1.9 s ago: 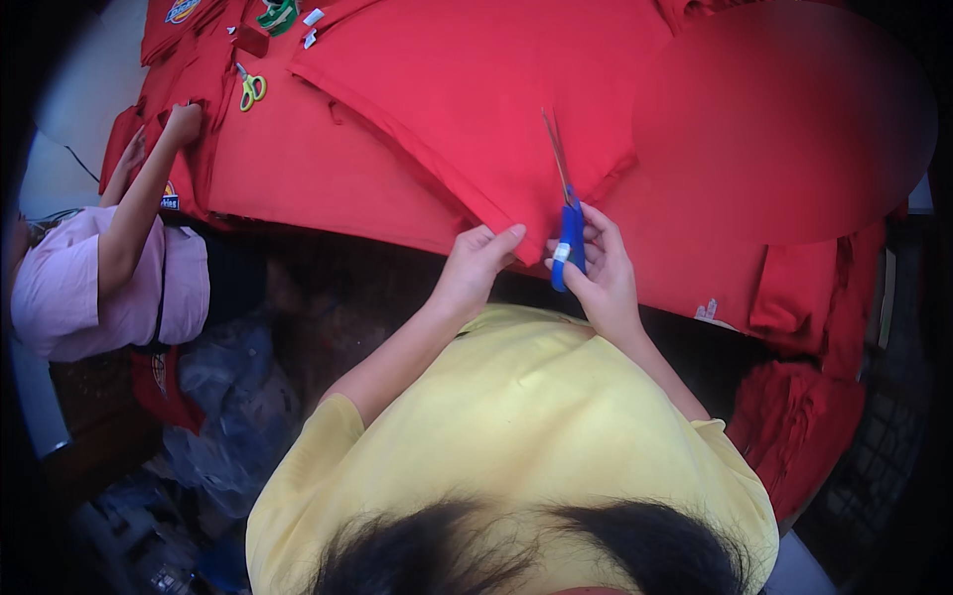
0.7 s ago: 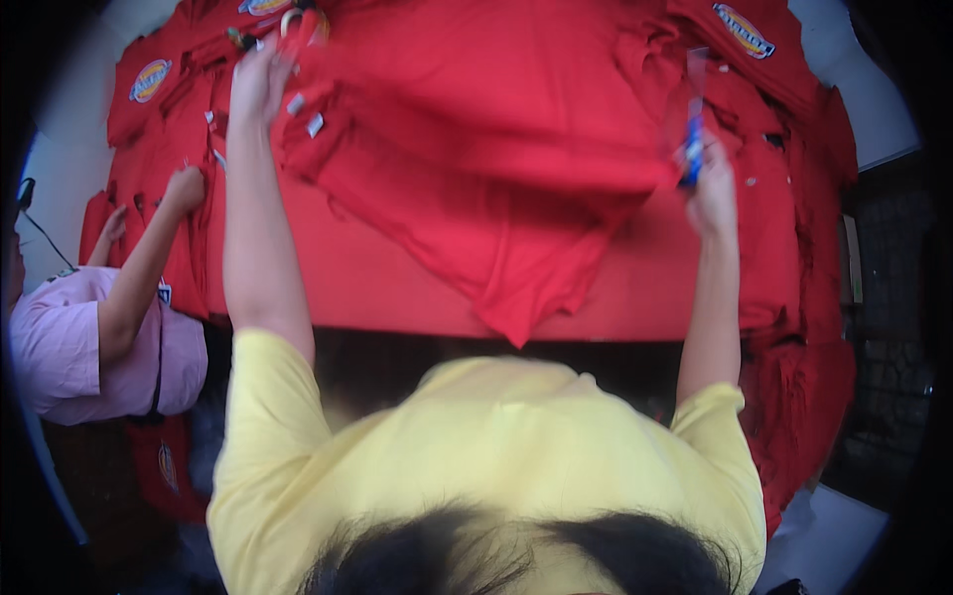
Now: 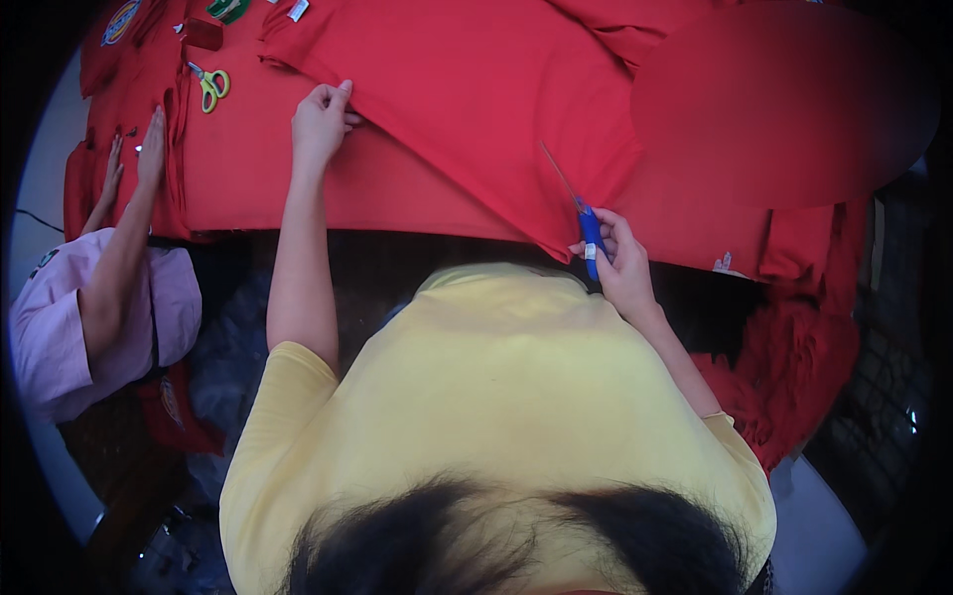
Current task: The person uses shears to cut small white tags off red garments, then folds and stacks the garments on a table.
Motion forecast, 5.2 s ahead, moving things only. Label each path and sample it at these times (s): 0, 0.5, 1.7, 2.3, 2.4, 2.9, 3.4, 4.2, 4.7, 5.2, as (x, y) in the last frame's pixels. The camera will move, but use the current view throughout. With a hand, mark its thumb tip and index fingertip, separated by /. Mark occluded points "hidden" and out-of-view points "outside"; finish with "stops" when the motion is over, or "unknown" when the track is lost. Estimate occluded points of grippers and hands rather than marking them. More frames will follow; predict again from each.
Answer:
blue-handled shears: (584, 220) (620, 223) (744, 86) (487, 213) (513, 160) (788, 114) (619, 191) (617, 188) (628, 225) (612, 213)
red T-shirt with white tag: (476, 112) (494, 119) (457, 111) (467, 82) (467, 74) (501, 84) (501, 84) (494, 87) (487, 74) (490, 60)
left hand: (350, 79)/(349, 105) (480, 180)/(483, 178) (416, 159)/(417, 161) (473, 217)/(477, 225) (452, 207)/(458, 212) (438, 161)/(434, 150) (476, 168)/(477, 165) (527, 171)/(530, 158) (547, 168)/(548, 149) (562, 166)/(568, 144)
right hand: (587, 247)/(591, 213) (617, 258)/(624, 223) (727, 98)/(745, 78) (523, 225)/(485, 191) (515, 173)/(494, 130) (772, 107)/(782, 100) (608, 217)/(620, 170) (619, 221)/(620, 173) (633, 267)/(641, 215) (626, 255)/(637, 203)

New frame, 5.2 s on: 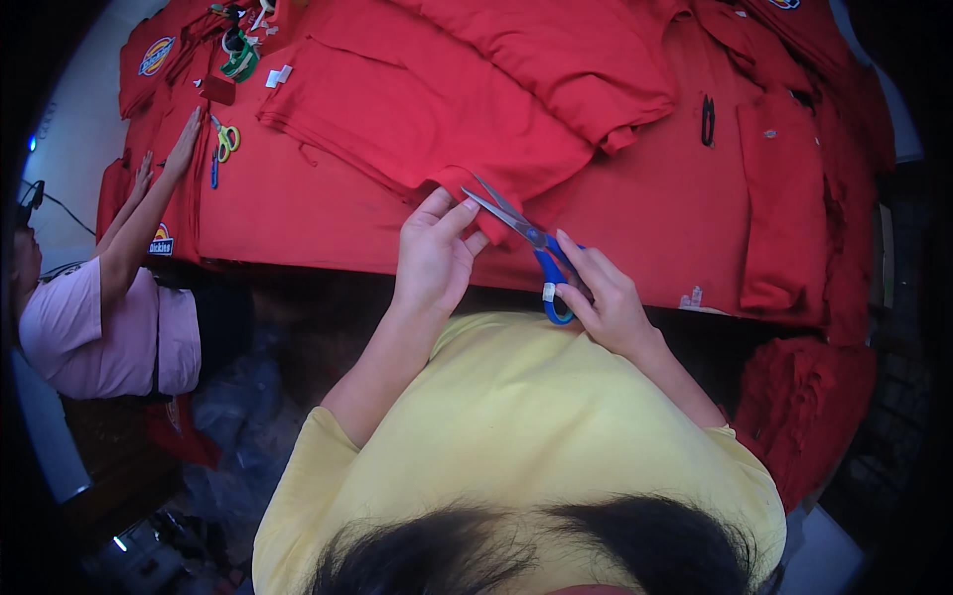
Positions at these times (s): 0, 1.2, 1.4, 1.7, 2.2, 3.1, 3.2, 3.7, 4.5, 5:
blue-handled shears: (539, 247) (526, 236) (522, 235) (507, 226) (491, 218) (456, 198) (451, 193) (435, 185) (378, 158) (363, 143)
red T-shirt with white tag: (439, 112) (441, 109) (445, 106) (441, 108) (436, 108) (434, 107) (432, 108) (437, 100) (432, 94) (432, 89)
left hand: (468, 199)/(477, 178) (489, 220)/(475, 171) (460, 204)/(449, 166) (474, 205)/(466, 167) (455, 199)/(442, 156) (439, 195)/(417, 142) (439, 201)/(419, 142) (413, 175)/(403, 137) (362, 144)/(354, 114) (363, 148)/(351, 110)
right hand: (560, 292)/(565, 234) (552, 273)/(549, 221) (551, 278)/(547, 226) (537, 266)/(532, 212) (531, 250)/(516, 204) (500, 223)/(486, 180) (494, 218)/(481, 178) (476, 207)/(466, 171) (438, 186)/(425, 147) (422, 177)/(416, 140)

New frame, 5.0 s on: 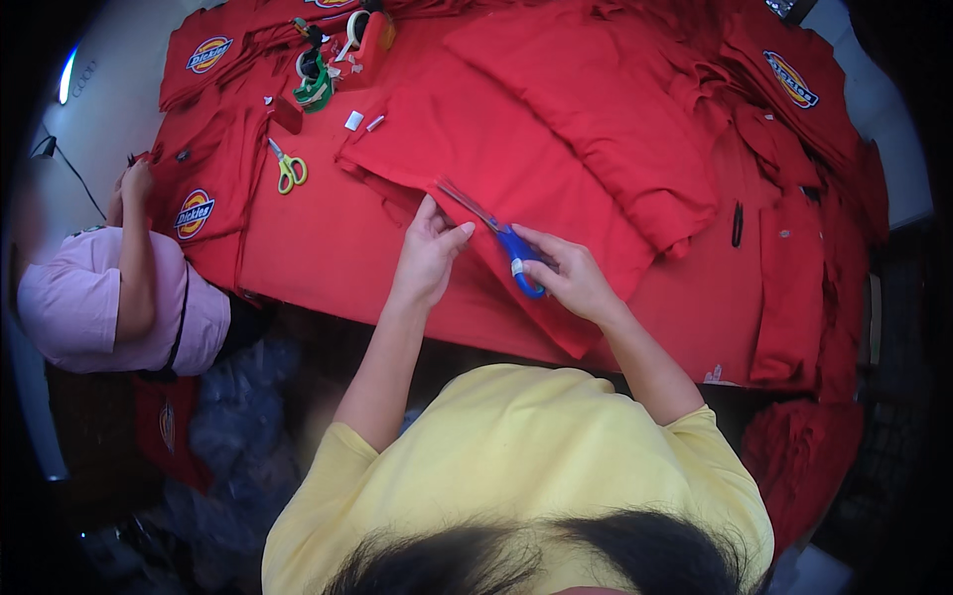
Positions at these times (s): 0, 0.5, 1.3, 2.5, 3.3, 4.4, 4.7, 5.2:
blue-handled shears: (503, 237) (493, 223) (748, 295) (727, 304) (737, 297) (738, 308) (618, 299) (598, 311)
red T-shirt with white tag: (506, 167) (505, 164) (522, 202) (509, 194) (494, 194) (511, 198) (515, 195) (509, 209)
left hand: (470, 227)/(455, 184) (474, 233)/(455, 182) (542, 285)/(553, 274) (325, 289)/(289, 284) (349, 193)/(339, 191) (517, 277)/(516, 284) (564, 315)/(558, 304) (543, 314)/(533, 318)
right hand: (524, 265)/(517, 227) (523, 251)/(511, 223) (746, 307)/(750, 299) (580, 350)/(573, 336) (736, 295)/(745, 292) (732, 325)/(734, 307) (623, 337)/(632, 290) (587, 342)/(598, 302)

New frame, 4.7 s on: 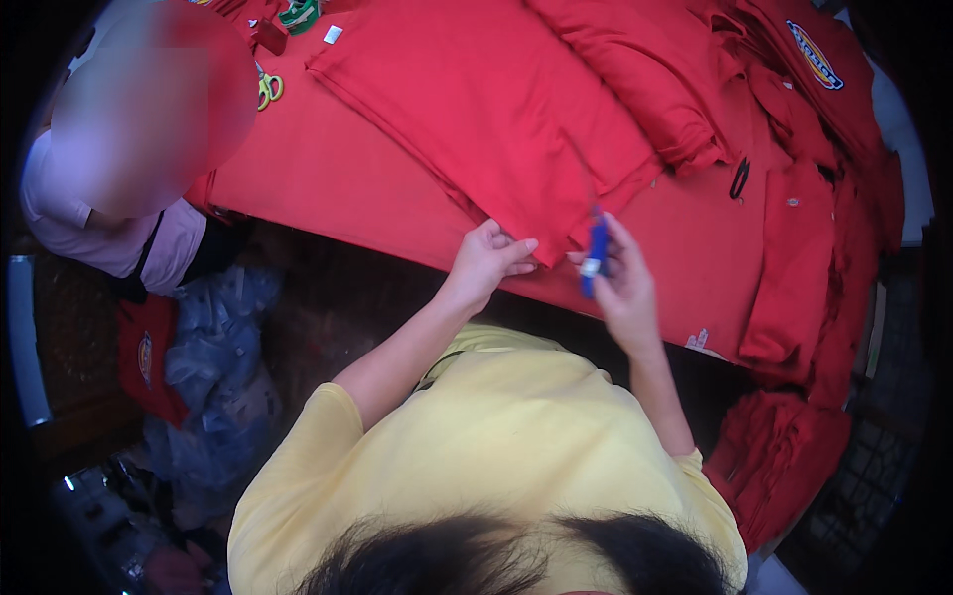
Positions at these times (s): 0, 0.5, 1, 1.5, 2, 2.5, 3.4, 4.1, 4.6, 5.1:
blue-handled shears: (597, 234) (572, 243) (582, 302) (576, 222) (558, 204) (480, 166) (470, 143) (452, 126) (439, 114) (524, 129)
red T-shirt with white tag: (491, 112) (482, 124) (488, 114) (491, 115) (488, 109) (484, 82) (478, 71) (474, 64) (478, 67) (483, 93)
left hand: (530, 240)/(527, 229) (505, 236)/(494, 240) (476, 195)/(471, 188) (532, 240)/(540, 228) (412, 120)/(427, 117) (419, 121)/(421, 102) (423, 116)/(419, 88) (395, 92)/(391, 70) (392, 88)/(387, 67) (384, 112)/(377, 100)
right hand: (596, 273)/(611, 221) (554, 274)/(570, 228) (590, 333)/(575, 292) (556, 260)/(578, 212) (554, 240)/(559, 191) (495, 200)/(501, 149) (492, 168)/(485, 140) (474, 148)/(464, 117) (463, 130)/(453, 99) (555, 141)/(529, 125)

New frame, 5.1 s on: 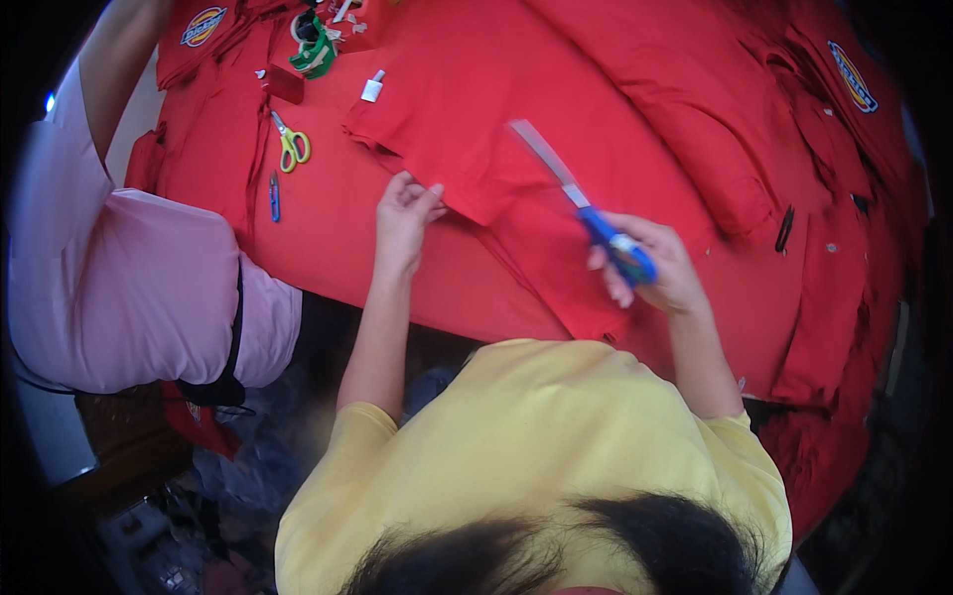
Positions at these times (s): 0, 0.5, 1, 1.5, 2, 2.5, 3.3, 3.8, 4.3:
blue-handled shears: (591, 219) (785, 307) (774, 294) (763, 306) stops
red T-shirt with white tag: (536, 156) (549, 166) (540, 162) (527, 144) (638, 58) (599, 84) (597, 84) (552, 112) (538, 155)
left hand: (433, 186)/(421, 169) (484, 194)/(482, 183) (368, 211)/(356, 219) (324, 99)/(322, 100) outside (423, 23)/outside (422, 1)/(413, 23) (379, 94)/(371, 88) (373, 141)/(373, 142)
right hand: (625, 238)/(597, 214) (778, 313)/(793, 310) (748, 306)/(758, 293) (635, 331)/(638, 323) (842, 190)/(834, 179) (794, 238)/(797, 240) (806, 212)/(804, 210) (767, 279)/(766, 272) (688, 315)/(690, 296)

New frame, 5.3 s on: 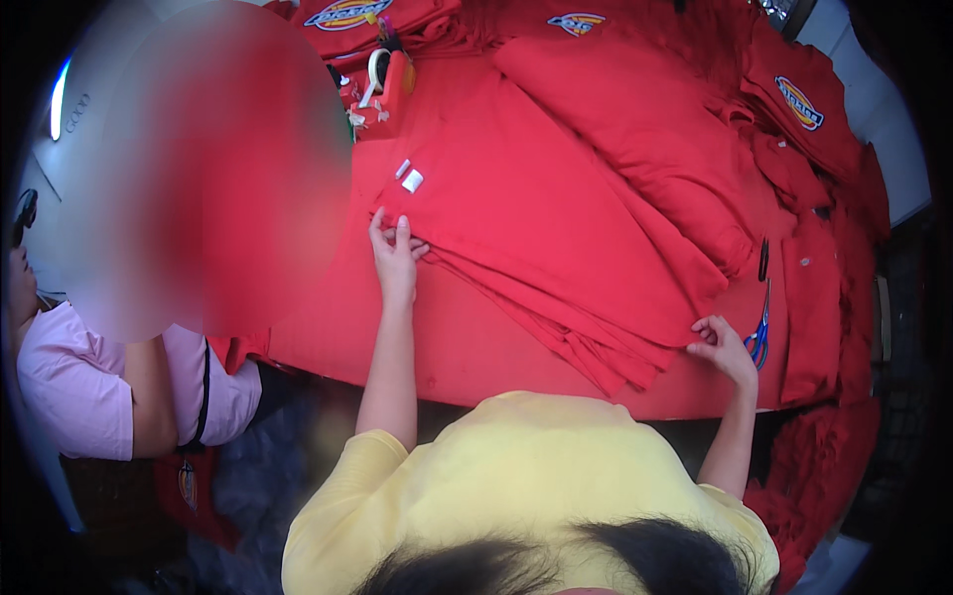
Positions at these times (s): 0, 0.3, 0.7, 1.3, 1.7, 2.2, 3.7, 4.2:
red T-shirt with white tag: (543, 223) (535, 211) (538, 215) (596, 203) (550, 286) (482, 328) (534, 322) (533, 280)
folded-over bundle of red shirts: (640, 141) (640, 141) (636, 112) (732, 113) (730, 88) (661, 133) stops
left hand: (406, 221)/(394, 213) (412, 216)/(408, 213) (420, 232)/(417, 228) (474, 246)/(495, 239) (237, 413)/(235, 383) (214, 421)/(211, 395) (448, 261)/(436, 241) (429, 224)/(425, 215)
right hand: (692, 348)/(698, 332) (633, 210)/(642, 175) (541, 99)/(574, 54) (780, 34)/(771, 34) outside (600, 263)/(595, 244) (593, 136)/(609, 123) (595, 114)/(594, 102)

